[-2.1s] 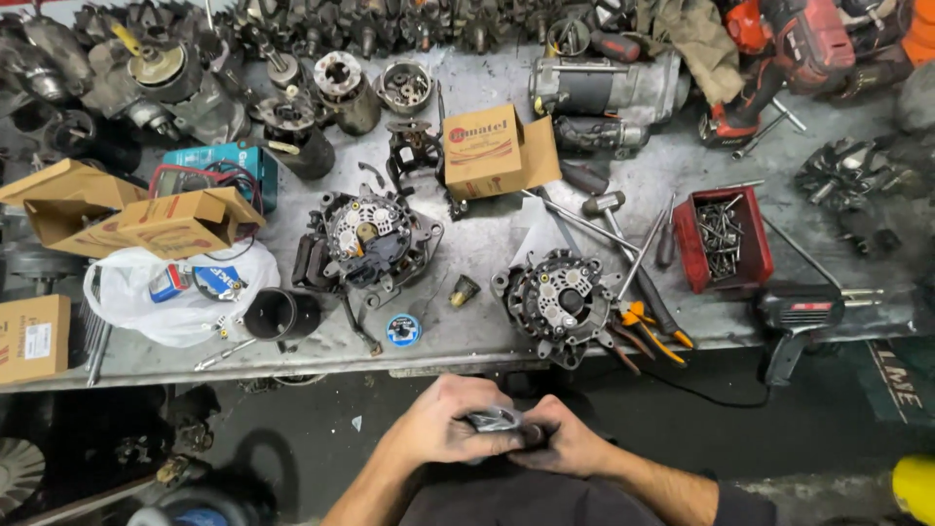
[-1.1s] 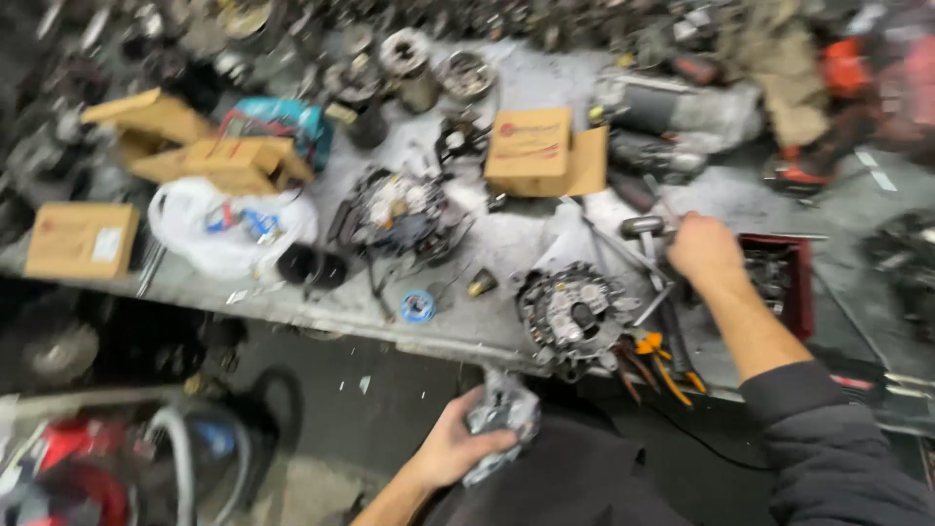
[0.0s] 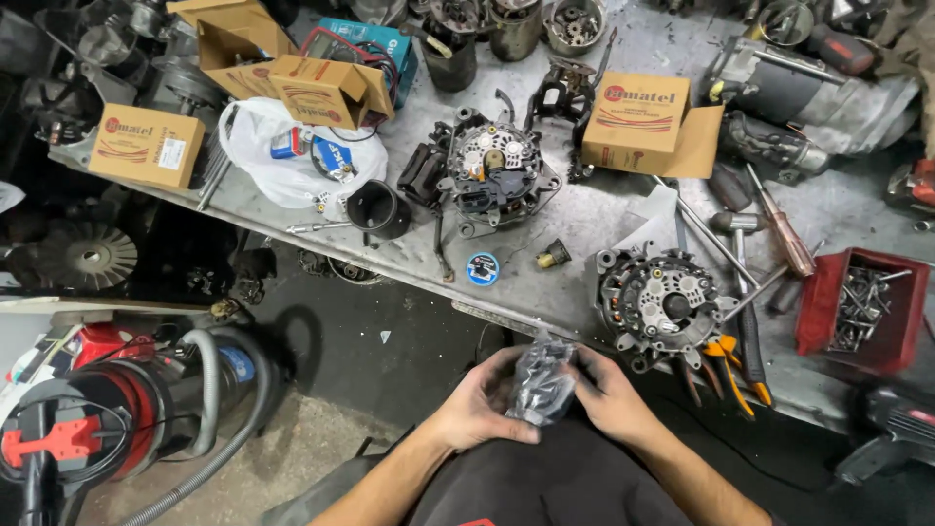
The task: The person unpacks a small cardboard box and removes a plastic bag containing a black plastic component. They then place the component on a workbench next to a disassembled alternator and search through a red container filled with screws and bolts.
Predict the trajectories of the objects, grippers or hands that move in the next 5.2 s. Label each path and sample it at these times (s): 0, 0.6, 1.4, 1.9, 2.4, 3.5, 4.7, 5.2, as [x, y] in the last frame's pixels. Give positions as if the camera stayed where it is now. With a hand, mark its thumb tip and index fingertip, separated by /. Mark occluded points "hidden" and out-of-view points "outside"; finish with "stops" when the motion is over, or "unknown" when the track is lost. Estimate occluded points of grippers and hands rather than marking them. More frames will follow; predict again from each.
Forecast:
clear plastic bag: [539, 383] [553, 355] [559, 407] [556, 419] [556, 406] [549, 405] [563, 427] [590, 425]
black plastic voltage regulator: [539, 386] [555, 352] [559, 403] [554, 416] [555, 395] [553, 391] [569, 413] [591, 397]
left hand: [531, 432]/[539, 355] [522, 377]/[526, 357] [555, 387]/[562, 373] [539, 381]/[548, 385] [536, 365]/[548, 352] [549, 379]/[554, 365] [529, 419]/[535, 404] [579, 367]/[589, 350]
right hand: [567, 369]/[562, 355] [592, 352]/[592, 345] [589, 398]/[596, 375] [576, 404]/[577, 404] [598, 391]/[590, 371] [577, 401]/[584, 385] [587, 432]/[598, 418] [628, 408]/[630, 373]

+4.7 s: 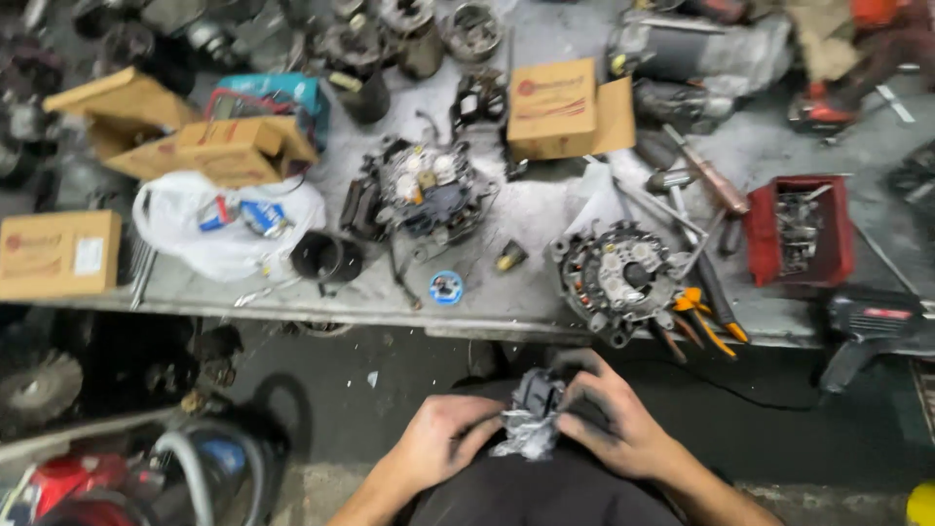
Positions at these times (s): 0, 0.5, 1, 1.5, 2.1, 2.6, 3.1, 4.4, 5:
clear plastic bag: [529, 421] [531, 417] [585, 443] [676, 467] [696, 464] [674, 451] [710, 502] [750, 88] [750, 88]
black plastic voltage regulator: [536, 405] [554, 385] [612, 411] [712, 427] [731, 429] [691, 406] [709, 373] [644, 368] [655, 333]
left hand: [499, 420]/[502, 403] [538, 357]/[547, 338] [573, 384]/[579, 372] [667, 404]/[674, 398] [717, 406]/[711, 408] [663, 373]/[665, 374] [713, 370]/[678, 358] [666, 382]/[614, 369] [644, 358]/[625, 347]
right hand: [557, 419]/[564, 403] [587, 388]/[584, 353] [684, 427]/[691, 411] [799, 457]/[808, 443] [806, 477]/[800, 453] [798, 489]/[785, 461] outside/[823, 515] [760, 335]/[769, 299] [689, 345]/[672, 304]

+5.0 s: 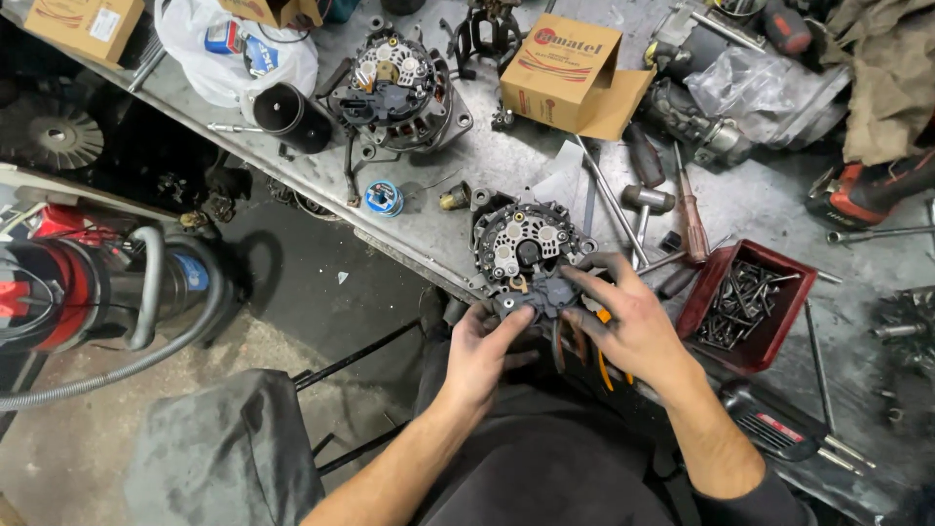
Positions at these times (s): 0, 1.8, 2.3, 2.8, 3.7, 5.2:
black plastic voltage regulator: [541, 297] [572, 317] hidden hidden [568, 347] [496, 362]
round black plastic cap: hidden [729, 438] hidden hidden [705, 389] hidden
left hand: [520, 315]/[515, 305] [519, 329]/[521, 254] unknown
right hand: [564, 319]/[563, 272] [719, 428]/[739, 412] unknown

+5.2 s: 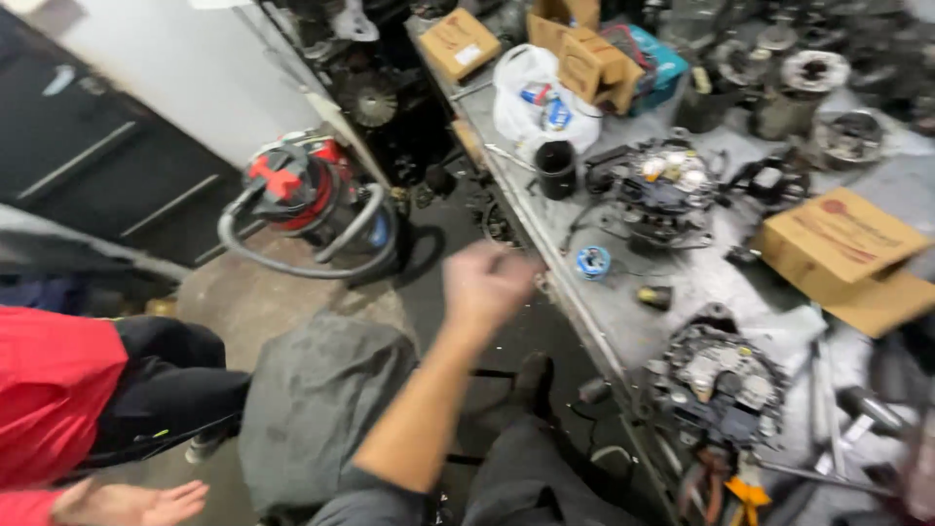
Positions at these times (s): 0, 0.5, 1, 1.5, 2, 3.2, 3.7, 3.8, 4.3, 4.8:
black plastic voltage regulator: [716, 415] [716, 415] [716, 415] [716, 391] [699, 384] [667, 373] [652, 370] [652, 370] [648, 365] [646, 359]
right hand: [851, 509]/[892, 482] outside/[825, 512] outside outside outside outside outside outside outside outside

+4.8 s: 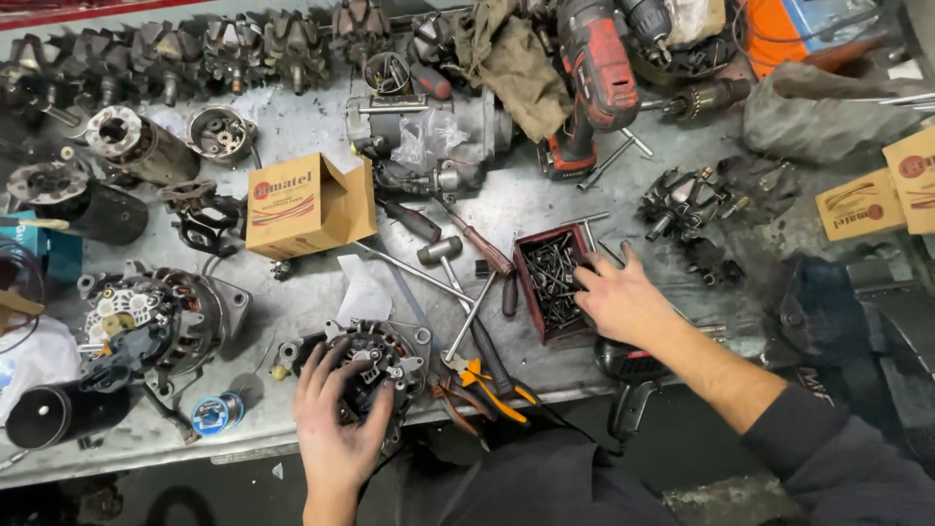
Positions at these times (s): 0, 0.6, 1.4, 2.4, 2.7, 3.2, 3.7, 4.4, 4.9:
black plastic voltage regulator: [359, 397] [360, 402] [365, 425] stops
round black plastic cap: hidden [596, 313] [711, 427] [714, 441] [690, 400] [597, 369] [474, 468] [463, 474] [456, 484]
left hand: [385, 388]/[364, 362] [392, 390]/[359, 357] [576, 304]/[568, 289] [583, 286]/[571, 282] [592, 315]/[589, 318] [564, 373]/[566, 380] [504, 474]/[500, 460] [491, 474]/[481, 456] [483, 481]/[471, 459]
right hand: [593, 314]/[585, 304] [609, 319]/[598, 302] [690, 426]/[698, 414] [692, 444]/[696, 425] [661, 401]/[668, 376] [593, 376]/[586, 354] [585, 320]/[590, 300] [562, 278]/[550, 265] [591, 306]/[592, 289]

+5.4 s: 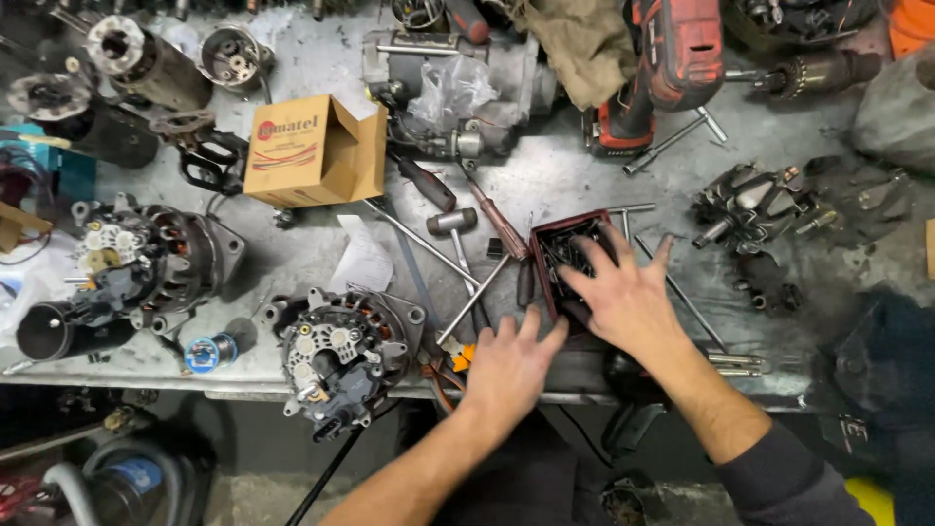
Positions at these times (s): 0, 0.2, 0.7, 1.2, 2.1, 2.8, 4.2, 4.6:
left hand: [536, 360]/[562, 315] [524, 368]/[554, 316] [529, 370]/[550, 318] [527, 374]/[548, 316] [524, 369]/[547, 311] [538, 367]/[548, 303] [503, 403]/[496, 374] [557, 377]/[554, 359]
right hand: [588, 311]/[565, 263] [593, 297]/[586, 263] [593, 301]/[578, 273] [592, 301]/[576, 281] [571, 303]/[569, 289] [599, 282]/[585, 259] [576, 312]/[578, 306] [590, 350]/[593, 332]

